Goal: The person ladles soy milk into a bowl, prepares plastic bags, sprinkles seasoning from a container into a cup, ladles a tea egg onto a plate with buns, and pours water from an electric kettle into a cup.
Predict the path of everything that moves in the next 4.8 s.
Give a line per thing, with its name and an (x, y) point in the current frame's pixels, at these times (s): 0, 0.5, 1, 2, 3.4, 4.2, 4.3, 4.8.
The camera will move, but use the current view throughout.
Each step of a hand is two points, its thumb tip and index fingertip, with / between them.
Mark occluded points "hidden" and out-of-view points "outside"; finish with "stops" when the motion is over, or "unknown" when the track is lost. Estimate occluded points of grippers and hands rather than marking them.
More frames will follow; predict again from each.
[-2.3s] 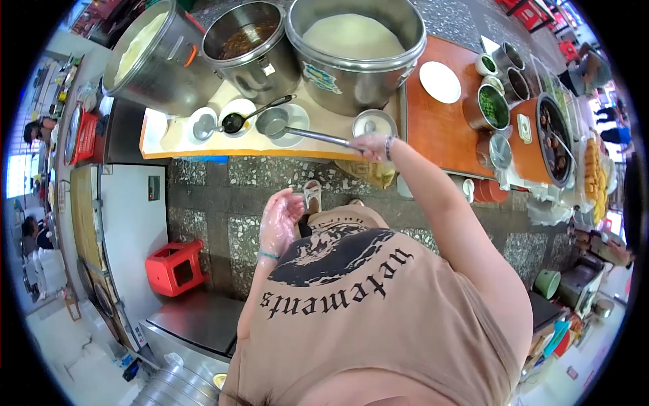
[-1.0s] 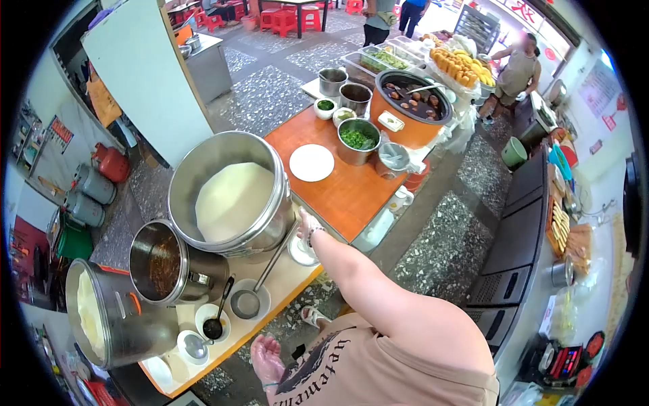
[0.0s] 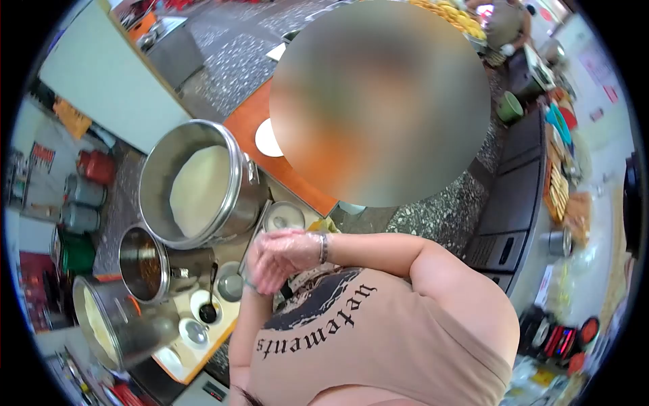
small metal spoon: (282, 221) (283, 221) (284, 221) (292, 213) (284, 189) (292, 204) (292, 214) (289, 220)
left hand: (259, 233)/(288, 233) (229, 276)/(235, 267) (235, 288)/(243, 282) (237, 265)/(246, 261) (251, 254)/(259, 246) (242, 265)/(248, 253) (238, 267)/(244, 256) (247, 273)/(253, 267)
right hand: (260, 242)/(254, 269) (308, 225)/(317, 227) (292, 234)/(292, 238) (306, 219)/(309, 220) (290, 163)/(290, 170) (295, 186)/(296, 191) (297, 197)/(296, 202) (287, 169)/(294, 162)

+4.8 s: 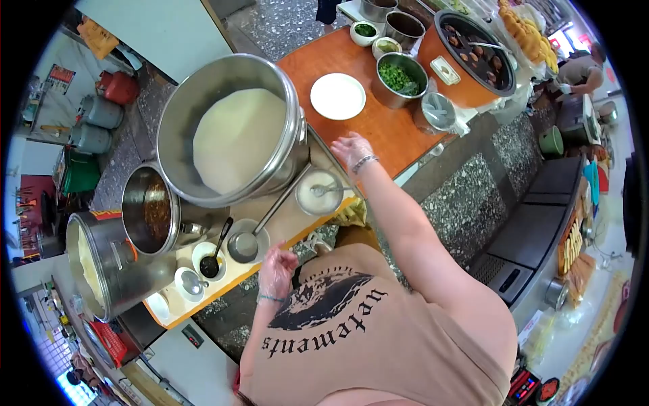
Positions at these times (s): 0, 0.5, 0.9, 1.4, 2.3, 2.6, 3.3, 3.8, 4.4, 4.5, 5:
white bowl of soy milk: (338, 96) (338, 95) (338, 81) (340, 64) stops
clear plastic bag: hidden hidden hidden hidden outside outside outside outside (457, 396) (462, 391) (529, 320)
clear plastic cup: hidden hidden hidden hidden hidden hidden outside outside (457, 398) (461, 394) (530, 324)
left hand: (275, 250)/(282, 242) (302, 227)/(305, 222) (309, 213)/(312, 208) (311, 209)/(312, 208) (330, 213)/(337, 210) (411, 301)/(416, 298) (453, 388)/(450, 387) outside (460, 400)/(472, 383) (465, 395)/(475, 378) (542, 316)/(538, 310)
right hand: (345, 138)/(351, 131) (331, 118)/(331, 112) (335, 101)/(333, 96) (337, 83)/(337, 78) (384, 202)/(379, 202) (408, 305)/(392, 298) outside outside (453, 394)/(453, 393) (456, 393)/(454, 392) (546, 330)/(548, 326)

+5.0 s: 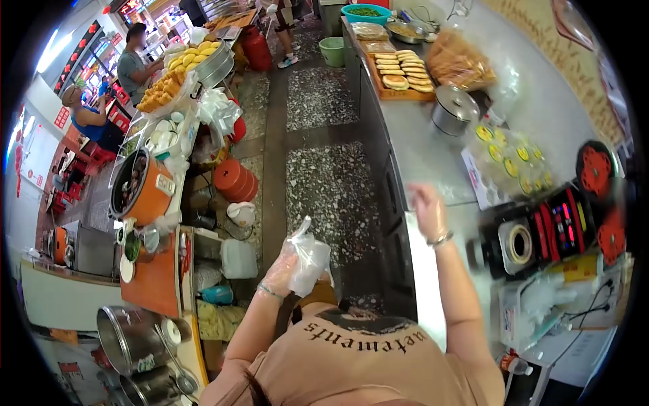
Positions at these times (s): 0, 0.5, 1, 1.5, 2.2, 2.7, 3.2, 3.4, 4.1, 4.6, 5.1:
clear plastic bag: (307, 261) (263, 124) (263, 72) (273, 58) (326, 93) (436, 219) (452, 245) (462, 237) (477, 277) (493, 292) (506, 282)
clear plastic cup: (307, 266) (263, 121) (265, 70) (273, 55) (323, 99) (433, 225) (447, 251) (454, 258) (475, 280) (489, 296) (488, 296)
left hand: (294, 242)/(311, 232) (255, 106)/(260, 111) (253, 64)/(258, 71) (269, 47)/(262, 53) (324, 95)/(325, 84) (437, 205)/(432, 202) (460, 224)/(457, 224) (462, 231)/(466, 229) (481, 259)/(476, 260) (508, 275)/(509, 273) (524, 254)/(525, 251)
right hand: (416, 193)/(410, 186) outside outside (292, 38)/(293, 35) (342, 84)/(343, 86) (488, 229)/(482, 225) (467, 242)/(468, 242) (464, 241)/(468, 237) (485, 290)/(485, 289) (475, 302)/(492, 289) (478, 308)/(498, 295)

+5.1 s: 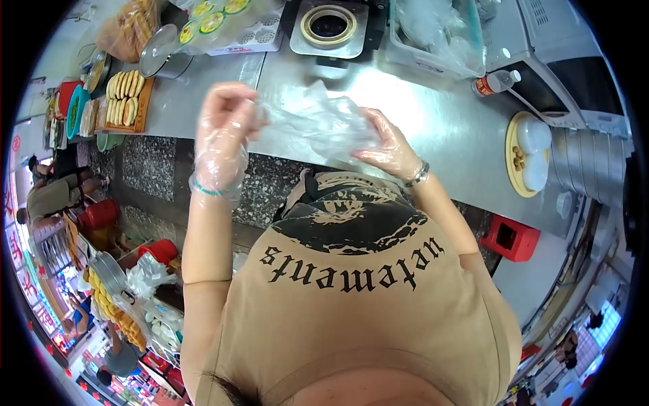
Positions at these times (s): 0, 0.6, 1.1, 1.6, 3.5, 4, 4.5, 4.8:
clear plastic bag: (319, 122) (325, 141) (348, 124) (325, 111) (412, 162) (463, 67) hidden hidden
clear plastic cup: (345, 132) (349, 143) (360, 131) (350, 129) (351, 105) (356, 104) (364, 97) (372, 91)
left hand: (263, 107)/(261, 97) (303, 162)/(293, 144) (332, 170)/(323, 146) (316, 150)/(317, 141) (320, 109)/(321, 117) (323, 102)/(326, 108) (334, 103)/(333, 111) (341, 98)/(341, 106)
right hand: (351, 156)/(355, 111) (352, 155)/(354, 125) (388, 109)/(370, 103) (371, 111)/(352, 108) (447, 171)/(446, 167) (464, 84)/(460, 82) unknown

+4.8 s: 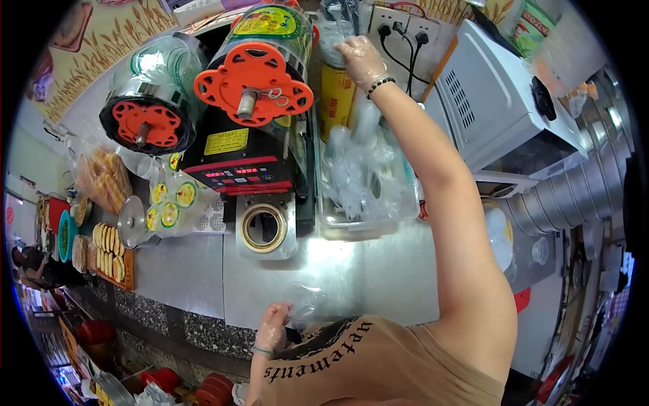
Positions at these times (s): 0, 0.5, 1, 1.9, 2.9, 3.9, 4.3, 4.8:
clear plastic cup: (305, 304) (305, 303) (307, 309) (384, 299) (436, 296) hidden hidden hidden
left hand: (284, 308)/(287, 313) (284, 309)/(288, 312) (283, 314)/(287, 316) (360, 305)/(351, 305) (411, 350)/(407, 348) (537, 398)/(538, 400) (559, 401)/(561, 398) unknown
right hand: (347, 55)/(338, 46) (333, 59)/(342, 54) (331, 44)/(341, 33) (393, 286)/(390, 277) (420, 365)/(422, 361) (541, 384)/(542, 375) (559, 397)/(558, 393) (559, 391)/(558, 389)

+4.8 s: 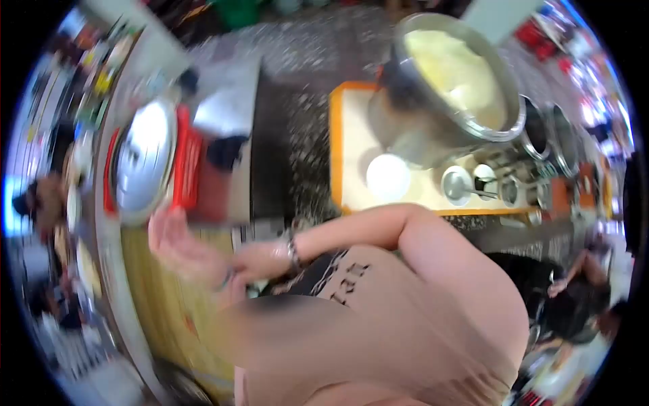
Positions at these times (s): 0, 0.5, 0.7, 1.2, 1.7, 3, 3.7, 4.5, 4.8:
green-labelled jar: hidden hidden hidden hidden outside (150, 4) outside (319, 121) hidden
black jar lid: hidden hidden hidden hidden outside (143, 2) outside (253, 94) hidden
left hand: (162, 251)/(153, 219) (150, 78)/(155, 73) (176, 34)/(180, 33) (203, 7)/(206, 7) outside outside (304, 6)/(312, 21) (294, 146)/(300, 175) (363, 290)/(372, 319)
right hand: (239, 291)/(234, 280) (181, 129)/(192, 132) (206, 57)/(209, 61) outside outside (146, 16)/(140, 17) (310, 21)/(307, 35) (250, 115)/(236, 139) (201, 234)/(195, 250)

